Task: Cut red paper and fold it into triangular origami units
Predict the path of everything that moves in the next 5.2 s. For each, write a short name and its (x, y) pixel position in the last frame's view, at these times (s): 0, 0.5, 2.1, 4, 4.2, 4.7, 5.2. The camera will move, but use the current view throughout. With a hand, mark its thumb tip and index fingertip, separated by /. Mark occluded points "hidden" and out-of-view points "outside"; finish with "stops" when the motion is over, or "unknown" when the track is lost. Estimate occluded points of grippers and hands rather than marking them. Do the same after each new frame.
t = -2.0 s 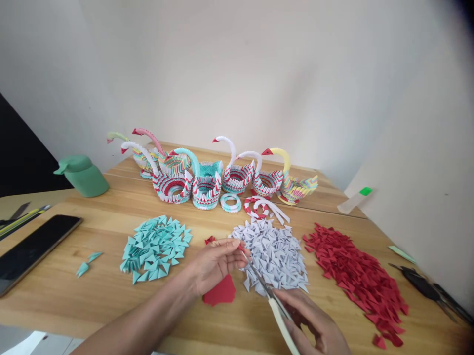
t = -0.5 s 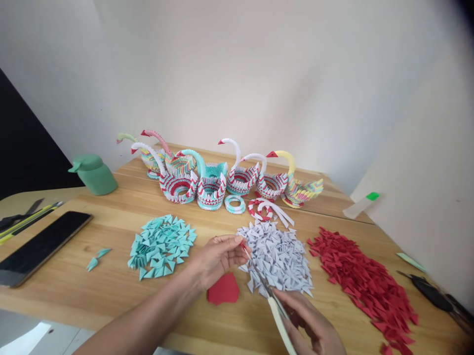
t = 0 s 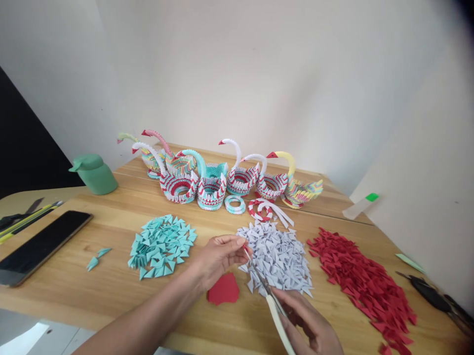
white-handled scissors: (270, 294) (267, 292) (271, 294) (333, 288) stops
small folded red paper piece: (245, 248) (240, 239) (246, 252) (214, 242) hidden hidden hidden
red paper sheet: (223, 289) (223, 289) (223, 289) (223, 289) (223, 287) (219, 287) (242, 267)
left hand: (246, 240)/(248, 246) (240, 232)/(242, 238) (247, 245)/(250, 249) (217, 235)/(216, 238) (215, 240)/(218, 243) (212, 236)/(218, 233) (233, 255)/(240, 255)
right hand: (280, 311)/(271, 292) (276, 311)/(268, 291) (278, 317)/(272, 296) outside (236, 321)/(231, 321) (232, 290)/(222, 295) (245, 263)/(241, 262)

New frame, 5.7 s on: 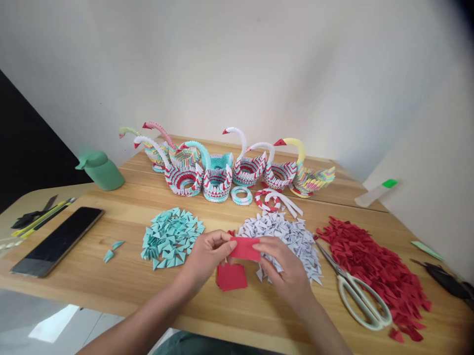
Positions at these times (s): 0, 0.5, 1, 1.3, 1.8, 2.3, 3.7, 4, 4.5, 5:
left hand: (241, 243)/(236, 249) (240, 262)/(240, 254) (244, 259)/(241, 260) (245, 257)/(239, 261) (248, 256)/(239, 259) (256, 256)/(246, 263) (253, 253)/(242, 262) (256, 258)/(246, 267) stops
right hand: (263, 254)/(254, 250) (250, 262)/(247, 262) (254, 255)/(256, 263) (255, 254)/(258, 261) (255, 252)/(258, 245) (256, 253)/(258, 242) (282, 271)/(281, 286) (256, 255)/(257, 263) stops

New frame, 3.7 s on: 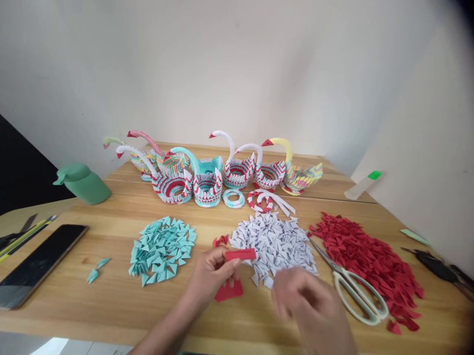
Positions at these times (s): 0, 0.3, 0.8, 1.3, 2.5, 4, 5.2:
left hand: (244, 258)/(234, 269) (247, 263)/(238, 273) (245, 258)/(237, 273) (245, 260)/(238, 273) (237, 251)/(233, 266) (239, 258)/(232, 262) (238, 260)/(238, 267)
right hand: (273, 275)/(274, 290) (247, 260)/(249, 269) (247, 258)/(249, 272) (247, 257)/(250, 271) (244, 261)/(249, 277) (242, 260)/(239, 266) (244, 258)/(238, 254)

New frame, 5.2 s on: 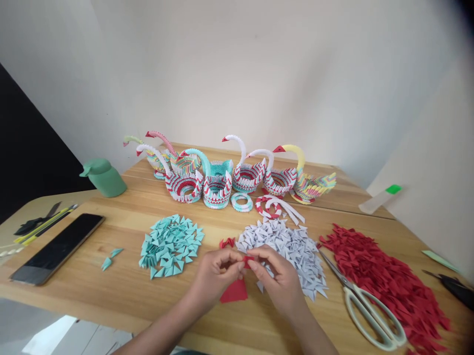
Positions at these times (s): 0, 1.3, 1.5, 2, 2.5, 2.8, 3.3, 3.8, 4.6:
red paper sheet: (247, 260) (251, 257) (262, 248) (255, 233) (254, 235) (253, 235) (254, 233) (255, 235) (250, 233)
left hand: (246, 263)/(245, 270) (252, 258)/(247, 262) (265, 248)/(257, 253) (253, 226)/(249, 233) (257, 232)/(253, 243) (252, 233)/(248, 244) (249, 238)/(253, 249) (252, 240)/(254, 252) (258, 239)/(250, 246)
right hand: (251, 261)/(245, 257) (258, 254)/(250, 256) (267, 246)/(260, 244) (264, 236)/(255, 224) (266, 242)/(253, 241) (266, 239)/(253, 240) (262, 236)/(262, 239) (262, 234)/(264, 238) (257, 237)/(253, 229)

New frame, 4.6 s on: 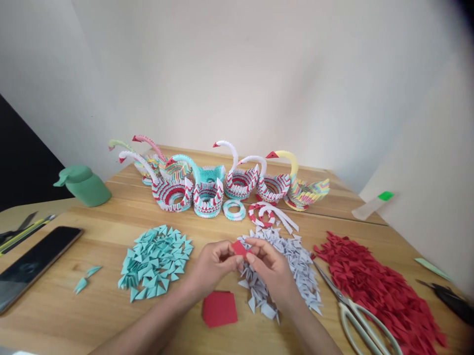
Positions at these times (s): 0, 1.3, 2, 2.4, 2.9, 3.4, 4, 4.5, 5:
red paper sheet: (239, 248) (237, 260) (237, 258) (236, 256) (240, 263) (247, 257) (243, 248) stops
left hand: (247, 257)/(240, 263) (241, 249)/(239, 261) (241, 248)/(240, 259) (241, 245)/(236, 255) (245, 254)/(240, 261) (245, 259)/(240, 265) (243, 252)/(239, 263) (242, 254)/(239, 262) (239, 260)/(239, 265)
right hand: (247, 253)/(244, 243) (253, 258)/(240, 258) (253, 259)/(239, 261) (252, 252)/(242, 244) (245, 256)/(245, 267) (257, 247)/(251, 252) (248, 254)/(247, 250) (249, 254)/(249, 258) (249, 252)/(250, 259)

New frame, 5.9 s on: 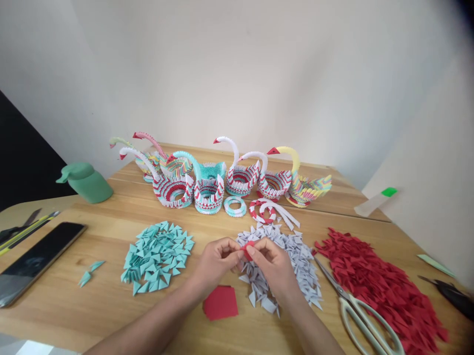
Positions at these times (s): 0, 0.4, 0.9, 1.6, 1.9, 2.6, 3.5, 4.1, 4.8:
red paper sheet: (249, 249) (248, 250) (247, 252) (248, 252) (247, 252) (250, 260) (247, 252) (245, 252) (241, 251)
left hand: (250, 252)/(241, 256) (246, 249)/(241, 256) (245, 249)/(241, 255) (249, 249)/(244, 254) (245, 246)/(244, 257) (249, 253)/(247, 263) (243, 244)/(241, 253) (248, 248)/(242, 258) (244, 245)/(240, 257)
right hand: (247, 245)/(251, 257) (248, 246)/(252, 257) (248, 248)/(253, 259) (250, 249)/(255, 258) (248, 250)/(255, 259) (246, 246)/(250, 257) (253, 250)/(245, 250) (252, 242)/(250, 261) (247, 248)/(245, 256)

